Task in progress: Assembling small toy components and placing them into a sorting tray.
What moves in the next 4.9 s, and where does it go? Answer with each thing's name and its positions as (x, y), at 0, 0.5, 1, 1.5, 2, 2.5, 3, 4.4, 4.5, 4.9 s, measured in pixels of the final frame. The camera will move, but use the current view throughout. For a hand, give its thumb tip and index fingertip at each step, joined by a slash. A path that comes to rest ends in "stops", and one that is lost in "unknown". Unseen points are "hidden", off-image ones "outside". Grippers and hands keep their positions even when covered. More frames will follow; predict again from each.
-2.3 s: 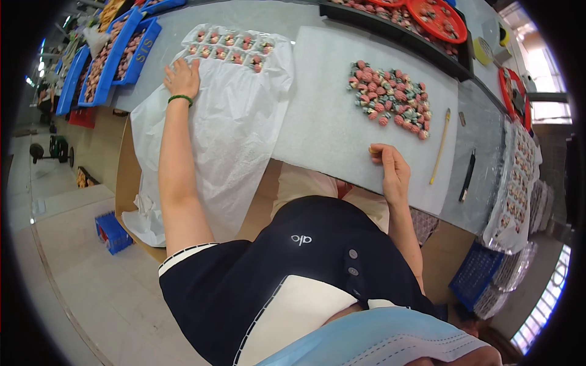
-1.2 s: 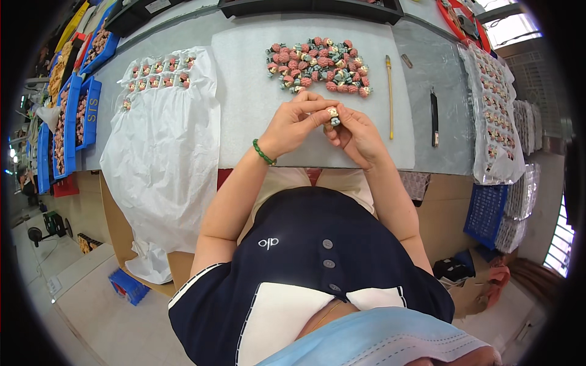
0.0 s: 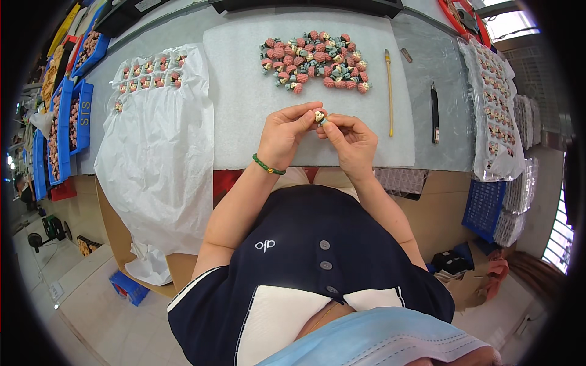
small pink and green figurine: (320, 117) outside hidden hidden hidden hidden hidden hidden hidden hidden
small pink and green figurine: (329, 82) (329, 82) (329, 82) (320, 83) (319, 110) (320, 120) (298, 113) (300, 117) (300, 118) (302, 110)
small pink and green figurine: (296, 88) (296, 88) (296, 88) (296, 88) (296, 88) (296, 88) (296, 88) (315, 121) (314, 119) (310, 128)
left hand: (312, 112)/(320, 105) (328, 124)/(326, 108) (312, 121)/(314, 108) (303, 125)/(304, 105) (298, 112)/(305, 100) (301, 116)/(312, 105) (270, 112)/(282, 101) (296, 119)/(305, 110) (296, 121)/(304, 110) (288, 114)/(293, 97)
right hand: (329, 126)/(329, 117) (390, 2)/(395, 1) (347, 14)/(350, 7) (320, 88)/(322, 78) (327, 119)/(318, 111) (315, 131)/(320, 122) (307, 112)/(307, 99) (316, 132)/(317, 119) (314, 131)/(320, 116) (311, 130)/(312, 118)

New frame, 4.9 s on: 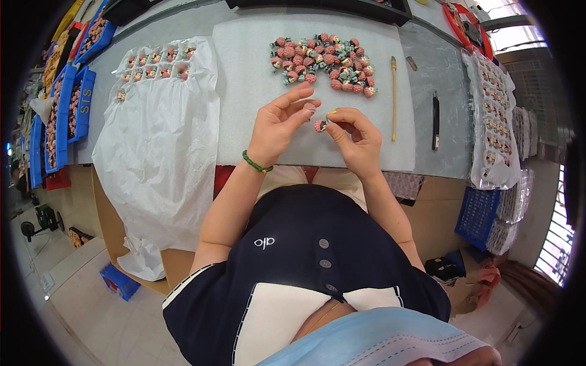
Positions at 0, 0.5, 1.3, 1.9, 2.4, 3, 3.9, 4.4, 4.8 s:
small pink and green figurine: (309, 108) (235, 132) hidden hidden hidden hidden hidden hidden hidden
small pink and green figurine: (320, 125) (292, 118) (117, 100) (132, 97) stops
small pink and green figurine: (309, 79) (309, 79) (309, 79) (288, 83) (291, 90) (302, 104) (311, 110) (286, 103) (277, 108)
small pink and green figurine: hidden hidden hidden hidden (293, 76) (293, 76) (293, 76) (285, 92) (279, 106)
left hand: (308, 109)/(314, 93) (242, 142)/(244, 117) (133, 94)/(120, 93) (208, 79)/(200, 61) (280, 103)/(279, 84) (291, 97)/(300, 93) (304, 104)/(313, 98) (276, 100)/(291, 95) (281, 99)/(291, 91)
right hand: (330, 126)/(331, 115) (264, 128)/(260, 123) (286, 121)/(284, 115) (284, 102)/(276, 93) (305, 88)/(301, 79) (314, 114)/(317, 102) (317, 121)/(323, 113) (297, 83)/(296, 71) (305, 102)/(304, 94)

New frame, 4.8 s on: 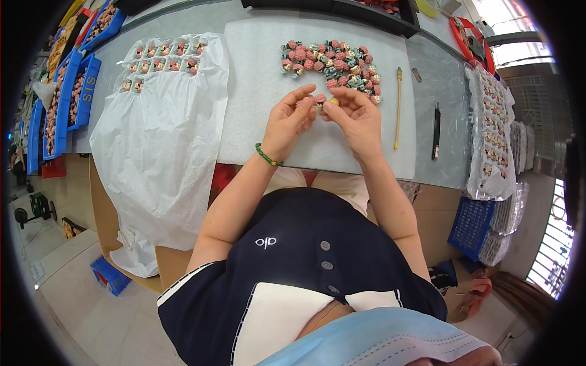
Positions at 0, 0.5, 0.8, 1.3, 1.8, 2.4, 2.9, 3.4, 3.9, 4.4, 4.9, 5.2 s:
small pink and green figurine: (301, 105) (312, 110) (319, 114) hidden hidden hidden hidden hidden hidden hidden hidden (325, 111)
small pink and green figurine: (321, 100) (334, 114) (342, 117) (342, 124) (338, 128) (372, 130) (467, 87) (463, 83) (473, 91) (465, 112) (360, 113) (349, 111)
left hand: (307, 97)/(316, 90) (325, 109)/(331, 104) (329, 116)/(335, 105) (329, 113)/(336, 104) (328, 114)/(333, 107) (350, 119)/(357, 112) (373, 116)/(376, 110) unknown
right hand: (330, 102)/(329, 94) (339, 118)/(334, 113) (338, 126)/(344, 114) (342, 127)/(338, 118) (340, 130)/(335, 121) (357, 129)/(359, 111) (457, 86)/(461, 81) (456, 83)/(459, 78) (470, 93)/(474, 86) (445, 108)/(441, 94) (361, 114)/(356, 109) (349, 121)/(355, 110)

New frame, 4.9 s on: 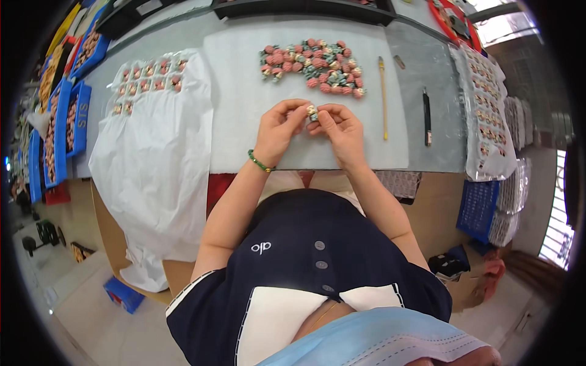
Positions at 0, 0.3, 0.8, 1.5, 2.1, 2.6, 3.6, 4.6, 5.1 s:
small pink and green figurine: hidden (284, 117) (298, 111) hidden hidden hidden hidden hidden hidden
small pink and green figurine: (312, 113) (308, 112) (309, 122) (197, 87) hidden hidden (138, 110) stops
small pink and green figurine: hidden hidden (269, 73) (269, 73) (269, 73) (273, 77) (304, 120) hidden hidden
small pink and green figurine: hidden hidden (305, 81) (305, 81) (305, 81) (305, 81) (305, 81) (299, 104) (308, 118)
left hand: (302, 109)/(308, 104) (291, 115)/(298, 104) (297, 119)/(299, 99) (164, 116)/(153, 97) (139, 107)/(120, 104) (161, 107)/(136, 89) (295, 119)/(299, 111) (269, 106)/(280, 102) (294, 113)/(302, 111)
right hand: (321, 114)/(316, 110) (308, 122)/(312, 111) (312, 126)/(319, 109) (264, 139)/(261, 132) (279, 127)/(277, 120) (267, 87)/(256, 73) (308, 128)/(307, 119) (290, 114)/(292, 104) (309, 126)/(311, 117)

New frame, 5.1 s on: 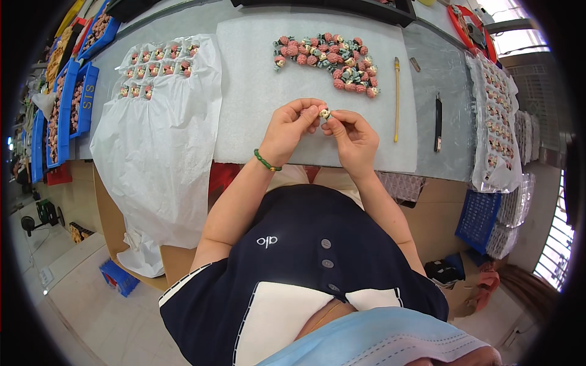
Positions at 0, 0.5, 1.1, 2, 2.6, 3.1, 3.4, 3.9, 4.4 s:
small pink and green figurine: hidden (305, 105) (280, 110) hidden hidden hidden hidden hidden hidden
small pink and green figurine: (324, 114) (324, 119) (301, 109) (145, 92) (161, 91) stops
small pink and green figurine: (279, 62) (279, 62) (279, 62) (279, 62) (304, 79) (321, 107) (322, 107) (308, 96) hidden
small pink and green figurine: hidden hidden hidden hidden hidden (344, 81) (344, 81) (339, 79) (316, 97)
left hand: (316, 107)/(324, 106) (307, 103)/(315, 91) (263, 122)/(263, 96) (161, 96)/(140, 88) (268, 98)/(267, 77) (320, 95)/(325, 91) (321, 97)/(328, 91) (299, 88)/(312, 80) (306, 94)/(314, 85)
right hand: (331, 122)/(333, 113) (333, 123)/(337, 112) (291, 114)/(283, 114) (269, 86)/(260, 74) (296, 85)/(298, 75) (336, 109)/(332, 103) (331, 112)/(334, 105) (353, 71)/(346, 59) (328, 94)/(322, 88)

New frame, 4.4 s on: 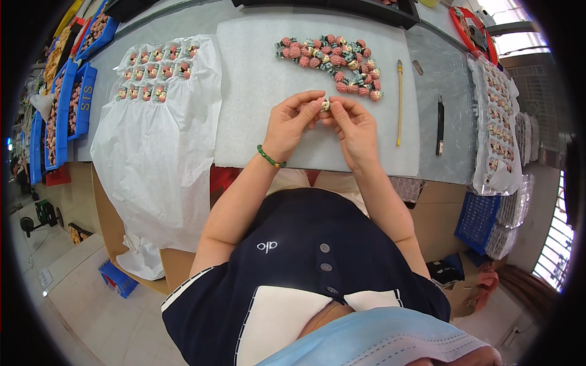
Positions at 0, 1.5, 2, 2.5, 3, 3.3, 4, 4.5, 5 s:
small pink and green figurine: (325, 106) (318, 119) (154, 108) (162, 104) (168, 101) stops
bunch of pink and green figurines: (297, 51) (297, 51) (297, 51) (297, 51) (305, 52) (309, 77) (301, 77) stops
small pink and green figurine: hidden hidden hidden hidden hidden hidden (286, 90) (309, 115) (300, 115)
left hand: (315, 103)/(323, 94) (321, 127)/(323, 106) (165, 111)/(155, 93) (194, 101)/(164, 88) (272, 124)/(235, 83) (297, 120)/(268, 82) (264, 104)/(265, 89) (301, 114)/(308, 103) (289, 111)/(301, 102)
right hand: (338, 104)/(331, 98) (327, 120)/(329, 113) (298, 136)/(288, 137) (303, 97)/(300, 87) (281, 75)/(284, 59) (300, 103)/(295, 84) (299, 97)/(291, 83) (317, 121)/(314, 111) (317, 126)/(319, 118)

